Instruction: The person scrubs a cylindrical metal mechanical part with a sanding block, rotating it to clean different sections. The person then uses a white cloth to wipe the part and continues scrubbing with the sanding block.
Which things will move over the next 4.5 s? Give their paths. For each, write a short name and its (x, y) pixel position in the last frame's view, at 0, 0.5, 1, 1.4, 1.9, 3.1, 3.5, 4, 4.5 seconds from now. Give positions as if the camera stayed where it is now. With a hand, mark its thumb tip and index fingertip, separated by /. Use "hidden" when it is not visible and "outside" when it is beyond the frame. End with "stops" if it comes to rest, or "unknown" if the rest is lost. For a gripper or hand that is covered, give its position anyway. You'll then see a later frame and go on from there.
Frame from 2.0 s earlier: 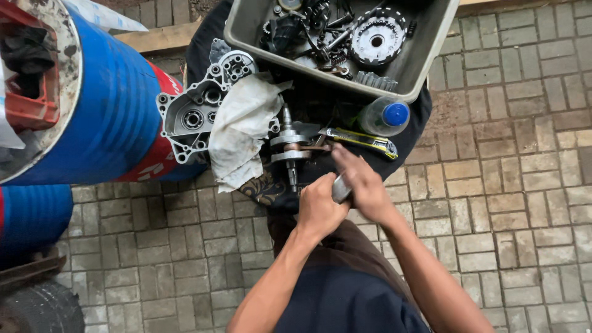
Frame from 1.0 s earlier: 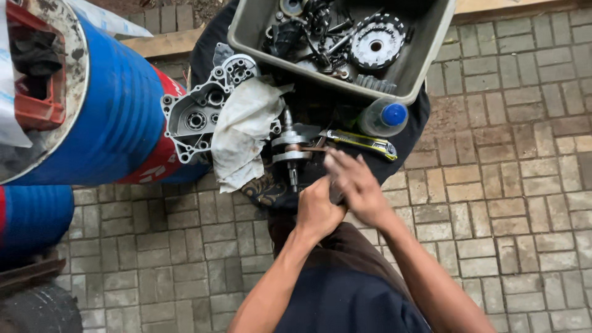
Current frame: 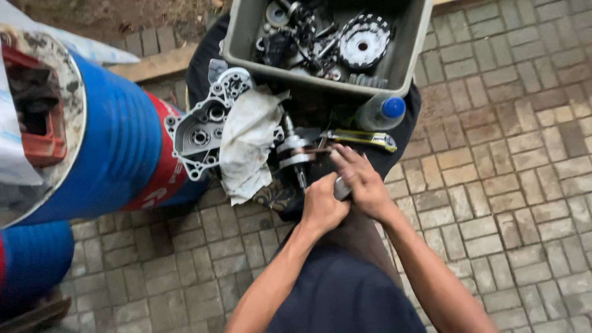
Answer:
reddish sanding pad: hidden hidden hidden hidden (349, 167) (411, 200) (394, 211) (372, 189) (341, 169)
left hand: (346, 198)/(341, 188) (346, 199)/(340, 188) (342, 200)/(339, 192) (349, 203)/(341, 191) (350, 203)/(340, 192) (344, 180)/(331, 198) (338, 193)/(335, 197) (351, 197)/(340, 196) (349, 202)/(339, 193)
right hand: (344, 169)/(332, 154) (344, 170)/(333, 153) (336, 174)/(324, 160) (351, 167)/(337, 156) (353, 164)/(341, 163) (394, 207)/(392, 202) (397, 201)/(395, 205) (365, 184)/(373, 177) (332, 165)/(346, 165)

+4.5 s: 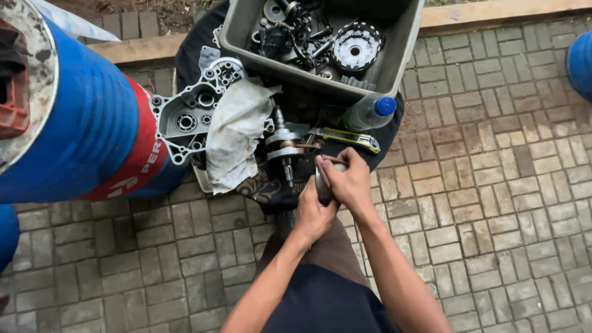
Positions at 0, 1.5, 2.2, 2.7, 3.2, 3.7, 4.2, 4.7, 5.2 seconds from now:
reddish sanding pad: (328, 166) (330, 164) (330, 169) (332, 175) (336, 191) (331, 166) (336, 191) (334, 177) (326, 164)
left hand: (335, 198)/(326, 189) (338, 200)/(329, 190) (340, 199)/(330, 189) (340, 195)/(330, 191) (333, 185)/(331, 191) (342, 196)/(329, 191) (341, 188)/(331, 191) (337, 195)/(330, 190) (337, 197)/(327, 196)
right hand: (321, 160)/(334, 162) (325, 158)/(339, 160) (328, 160)/(341, 166) (327, 166)/(340, 172) (330, 183)/(342, 190) (329, 158)/(340, 165) (333, 184)/(344, 188) (330, 165)/(342, 173) (323, 159)/(334, 165)

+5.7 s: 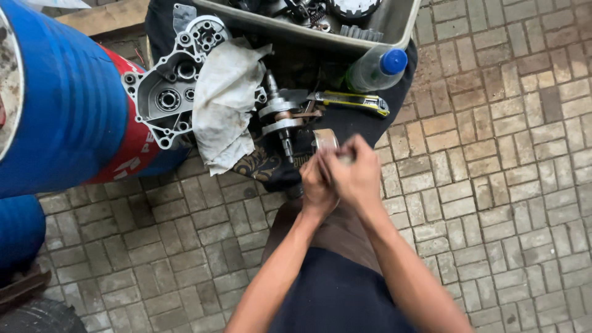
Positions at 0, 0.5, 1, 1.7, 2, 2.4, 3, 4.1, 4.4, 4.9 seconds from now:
cylindrical metal part: (325, 144) (325, 146) (326, 160) (330, 160) (327, 145) (330, 156) (330, 149) (328, 151) (331, 152) (327, 148)
reddish sanding pad: (332, 159) (330, 158) (323, 137) (327, 140) (332, 157) (325, 133) (339, 167) (339, 163) (340, 161) (331, 158)
right hand: (325, 152)/(340, 154) (327, 152)/(343, 156) (320, 131)/(338, 133) (324, 131)/(345, 135) (328, 146)/(347, 150) (324, 133)/(343, 136) (338, 159)/(354, 164) (337, 153)/(354, 161) (334, 150)/(352, 157) (328, 154)/(346, 156)

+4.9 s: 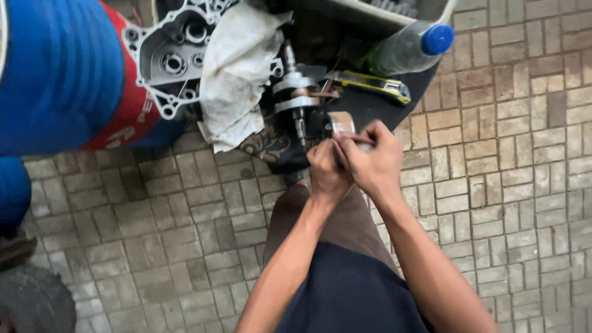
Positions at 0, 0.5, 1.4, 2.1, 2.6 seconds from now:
cylindrical metal part: (340, 131) (340, 145) (339, 135) (334, 120) (337, 123)
reddish sanding pad: (346, 143) (341, 118) (393, 151) (337, 127) (340, 141)
left hand: (354, 152)/(345, 154) (352, 154)/(342, 152) (352, 154)/(341, 149) (353, 146)/(354, 146) (341, 132)/(344, 136)
right hand: (343, 138)/(362, 142) (336, 112)/(353, 119) (395, 135)/(404, 143) (337, 117)/(352, 122) (339, 134)/(354, 137)

